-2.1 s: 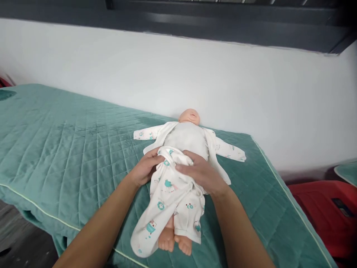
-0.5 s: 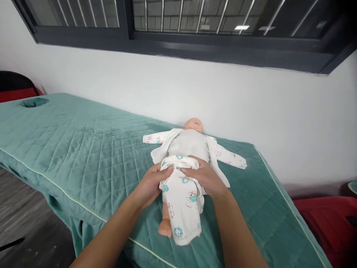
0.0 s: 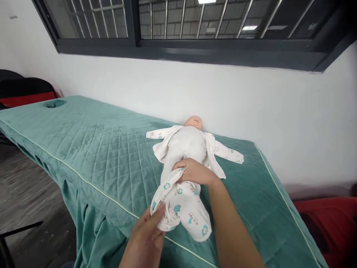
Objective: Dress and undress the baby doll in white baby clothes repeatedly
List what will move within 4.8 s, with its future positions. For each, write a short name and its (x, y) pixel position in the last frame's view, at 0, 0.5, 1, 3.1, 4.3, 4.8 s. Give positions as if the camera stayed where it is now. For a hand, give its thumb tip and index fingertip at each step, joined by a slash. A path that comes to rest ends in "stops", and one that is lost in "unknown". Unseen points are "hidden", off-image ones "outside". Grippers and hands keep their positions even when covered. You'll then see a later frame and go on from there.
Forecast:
white printed baby pants: (180, 203) (174, 205) (175, 201) (176, 174) stops
left hand: (165, 200)/(171, 189) (153, 201)/(154, 199) (162, 191)/(167, 188) outside (244, 252)/(250, 233) outside
right hand: (173, 181)/(173, 178) (172, 184)/(172, 181) (172, 178)/(177, 179) (178, 161)/(177, 159) (192, 155)/(183, 145) (192, 155)/(183, 145)

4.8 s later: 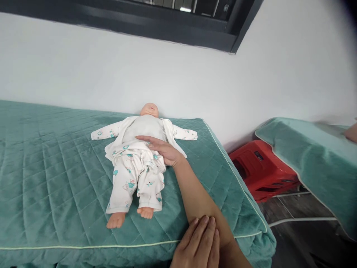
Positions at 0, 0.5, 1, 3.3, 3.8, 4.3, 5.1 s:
left hand: (212, 246)/(219, 231) (230, 266)/(232, 262) (207, 215)/(214, 202) (136, 138)/(133, 140) (129, 164)/(131, 163) (133, 159)/(132, 156) (130, 133)/(128, 134)
right hand: (148, 147)/(137, 137) (148, 147)/(137, 138) (148, 146)/(138, 138) (145, 146)/(135, 140) (145, 142)/(137, 143) (141, 157)/(143, 149) (159, 140)/(161, 137)

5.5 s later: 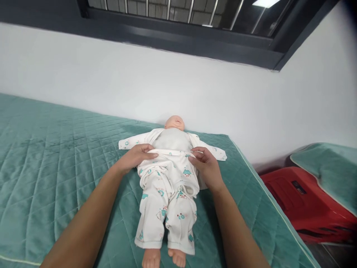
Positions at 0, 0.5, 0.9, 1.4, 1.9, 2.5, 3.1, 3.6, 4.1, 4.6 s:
left hand: (158, 155)/(153, 156) (168, 155)/(166, 156) (157, 144)/(154, 149) (155, 153)/(152, 157) (151, 161)/(154, 158) (148, 163)/(148, 160) (156, 161)/(157, 160) (155, 161)/(159, 157) (149, 158)/(150, 154) (152, 156)/(153, 153)
right hand: (189, 157)/(192, 151) (183, 156)/(181, 152) (187, 159)/(186, 155) (192, 170)/(192, 168) (192, 174)/(191, 168) (193, 165)/(192, 160) (191, 163)/(193, 156) (192, 162)/(190, 156) (193, 157)/(191, 159) (194, 157)/(195, 155)

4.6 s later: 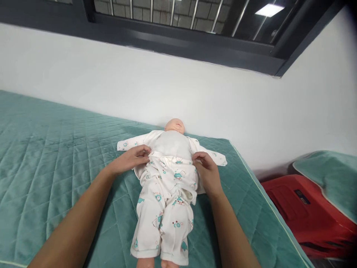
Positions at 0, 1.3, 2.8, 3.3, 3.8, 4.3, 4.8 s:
white printed baby pants: (167, 199) (166, 190) (167, 193) (167, 194) (167, 194) (168, 194) (169, 191)
left hand: (150, 158)/(152, 155) (160, 139)/(158, 145) (151, 158)/(154, 158) (152, 160)/(159, 158) (151, 157)/(154, 159) (156, 159)/(161, 157) (154, 149)/(161, 149)
right hand: (193, 161)/(193, 158) (183, 145)/(187, 148) (189, 161)/(187, 161) (190, 162)/(190, 162) (195, 160)/(193, 159) (189, 161)/(187, 162) (190, 156)/(185, 153)

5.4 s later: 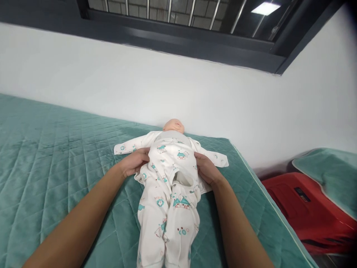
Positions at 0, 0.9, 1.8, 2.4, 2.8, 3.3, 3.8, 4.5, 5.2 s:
left hand: (157, 162)/(163, 153) (160, 163)/(164, 157) (160, 160)/(161, 157) (162, 154)/(163, 152) (164, 154)/(166, 152) unknown
right hand: (189, 158)/(184, 155) (189, 165)/(183, 157) (184, 162)/(182, 153) (183, 163)/(180, 152) (183, 161)/(181, 150) (182, 160)/(182, 148) (186, 158)/(184, 149) (192, 152)/(191, 151) (185, 152)/(188, 152)

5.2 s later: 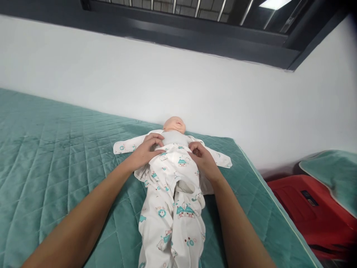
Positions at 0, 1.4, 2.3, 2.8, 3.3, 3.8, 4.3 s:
white printed baby pants: (173, 199) (173, 185) (171, 186) (171, 186) (172, 186) (173, 185) (172, 188)
left hand: (165, 149)/(163, 148) (160, 142)/(158, 145) (162, 135)/(166, 132) (162, 135)/(168, 134) (170, 134)/(164, 137) (166, 132)/(170, 132) (145, 158)/(149, 151)
right hand: (188, 152)/(191, 151) (186, 141)/(188, 148) (187, 138)/(183, 135) (186, 137)/(183, 136) (181, 137)/(184, 143) (184, 134)/(181, 135) (197, 159)/(194, 149)

